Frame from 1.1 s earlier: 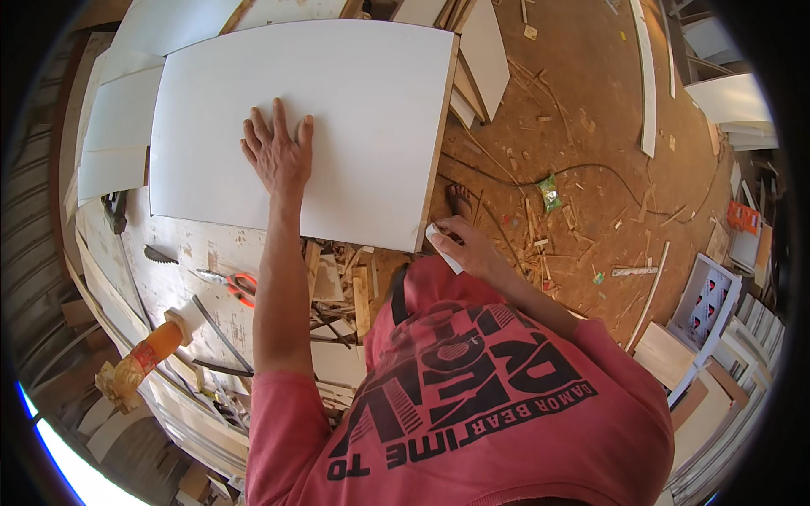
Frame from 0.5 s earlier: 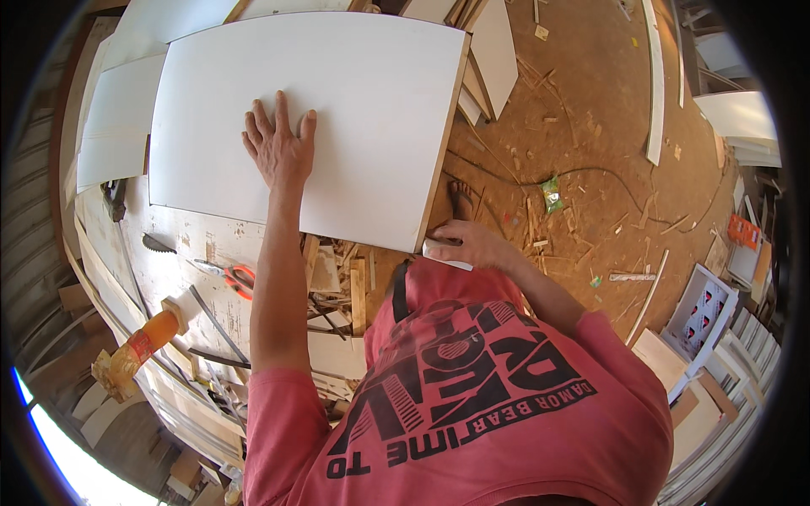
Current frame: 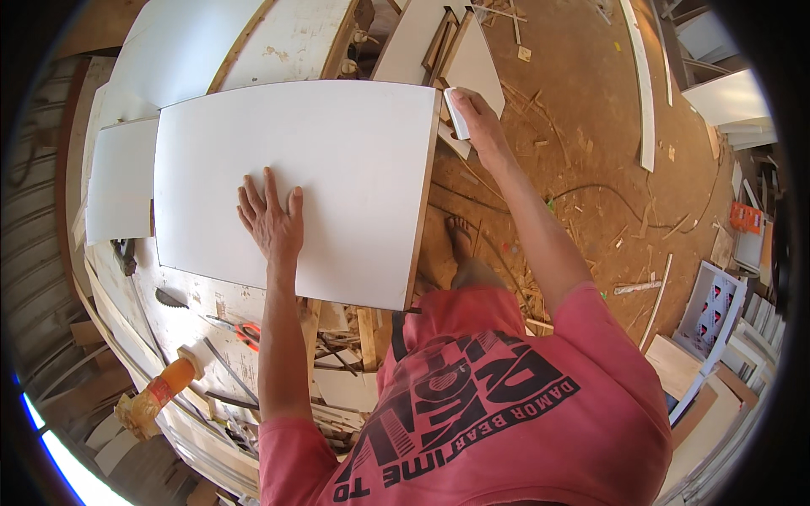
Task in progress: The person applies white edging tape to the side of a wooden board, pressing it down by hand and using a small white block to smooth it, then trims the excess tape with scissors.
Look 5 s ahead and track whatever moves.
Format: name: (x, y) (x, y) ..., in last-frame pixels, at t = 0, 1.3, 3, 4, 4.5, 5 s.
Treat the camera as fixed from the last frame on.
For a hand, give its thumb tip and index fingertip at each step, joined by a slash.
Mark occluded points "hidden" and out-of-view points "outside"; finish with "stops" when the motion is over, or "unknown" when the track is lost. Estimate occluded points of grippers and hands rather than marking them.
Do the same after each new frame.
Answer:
small white block: (456, 114) (438, 50) (384, 82) (361, 57) (420, 92) (342, 68)
right hand: (457, 96)/(450, 103) (445, 26)/(429, 36) (372, 73)/(363, 74) (349, 41)/(341, 49) (407, 79)/(398, 85) (323, 52)/(318, 60)

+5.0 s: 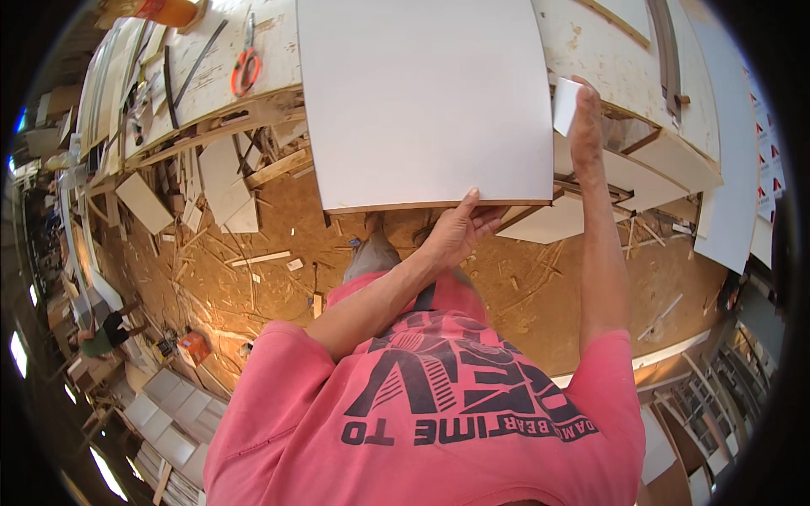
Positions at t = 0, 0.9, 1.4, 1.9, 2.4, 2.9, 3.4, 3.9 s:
large white laminated board: (428, 82) (413, 89) (411, 83) (400, 64) (365, 38) (433, 43) (404, 55) (423, 110)
small white block: (566, 106) (349, 247) (325, 242) (454, 236) (250, 194) (223, 70) (214, 40) (214, 40)
left hand: (476, 191)/(486, 189) (338, 156)/(347, 160) (345, 159)/(355, 158) (343, 159)/(353, 156) (260, 161)/(299, 159) (204, 84)/(213, 72) (214, 78)/(224, 72) (229, 105)/(257, 78)
right hand: (583, 90)/(570, 80) (356, 241)/(373, 227) (330, 234)/(350, 224) (474, 229)/(472, 231) (257, 213)/(279, 178) (463, 190)/(472, 185) (451, 190)/(459, 169) (450, 356)/(483, 300)

